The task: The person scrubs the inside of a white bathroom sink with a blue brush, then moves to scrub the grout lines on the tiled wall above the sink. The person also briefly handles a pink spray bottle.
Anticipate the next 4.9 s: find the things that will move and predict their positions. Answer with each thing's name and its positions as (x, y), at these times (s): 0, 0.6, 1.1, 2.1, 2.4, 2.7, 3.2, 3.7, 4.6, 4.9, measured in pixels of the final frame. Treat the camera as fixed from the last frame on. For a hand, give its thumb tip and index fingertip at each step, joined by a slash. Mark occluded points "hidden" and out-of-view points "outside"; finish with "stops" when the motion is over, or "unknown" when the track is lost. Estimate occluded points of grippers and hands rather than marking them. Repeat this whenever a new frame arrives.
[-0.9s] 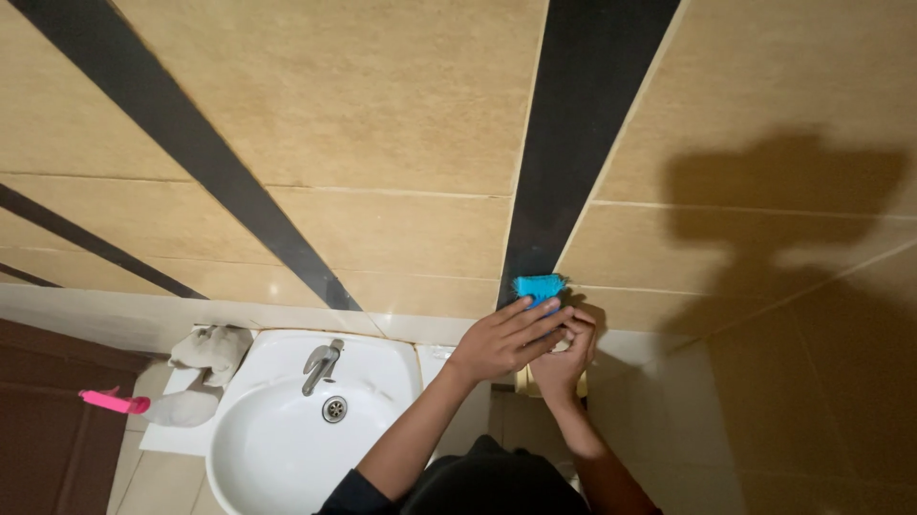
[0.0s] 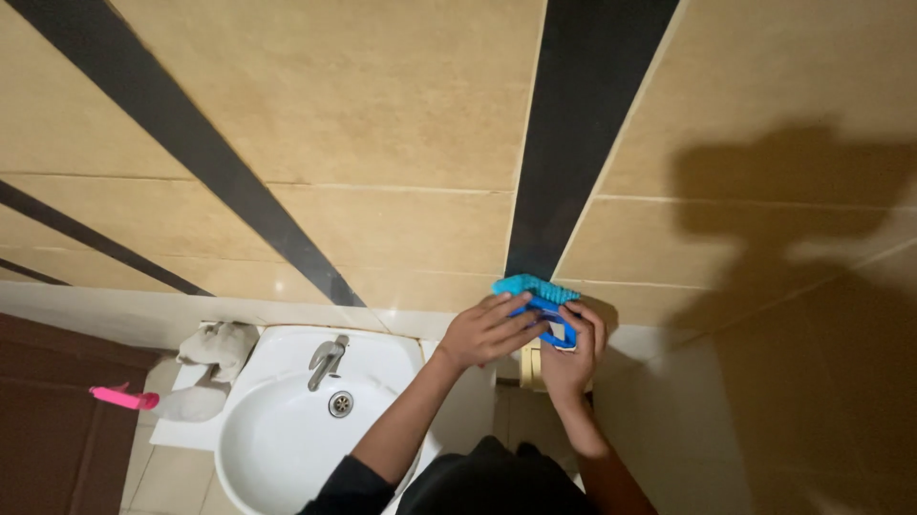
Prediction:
blue scrub brush: (542, 306) (537, 280) (530, 308) (540, 310) (535, 324) (537, 307) (533, 318) (522, 345) (516, 303) (517, 317)
left hand: (526, 338)/(545, 332) (510, 297)/(526, 293) (508, 326)/(519, 323) (523, 333)/(530, 325) (512, 344)/(520, 336) (513, 328)/(521, 320) (514, 341)/(519, 331) (500, 365)/(505, 355) (491, 329)/(498, 316) (494, 341)/(502, 332)
right hand: (547, 329)/(564, 315) (568, 298)/(557, 283) (564, 326)/(549, 307) (563, 326)/(557, 317) (547, 335)/(547, 329) (555, 322)/(555, 317) (563, 335)/(556, 324) (552, 367)/(540, 349) (538, 317)/(533, 312) (537, 333)/(531, 324)

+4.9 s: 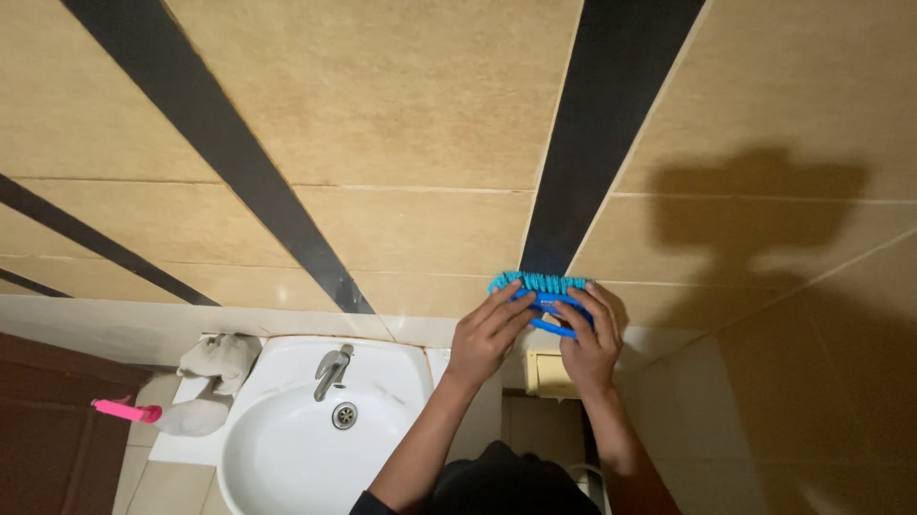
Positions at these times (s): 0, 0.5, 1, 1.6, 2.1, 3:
blue scrub brush: (545, 298) (552, 270) (534, 297) (539, 274) (505, 360) (480, 447)
left hand: (523, 320)/(532, 311) (527, 294)/(541, 283) (513, 318)/(522, 307) (517, 300)/(523, 287) (483, 368)/(488, 355) (459, 448)/(469, 438)
right hand: (562, 312)/(559, 303) (578, 284)/(569, 277) (561, 311)/(550, 299) (565, 289)/(553, 278) (512, 375)/(511, 357) (488, 464)/(484, 435)

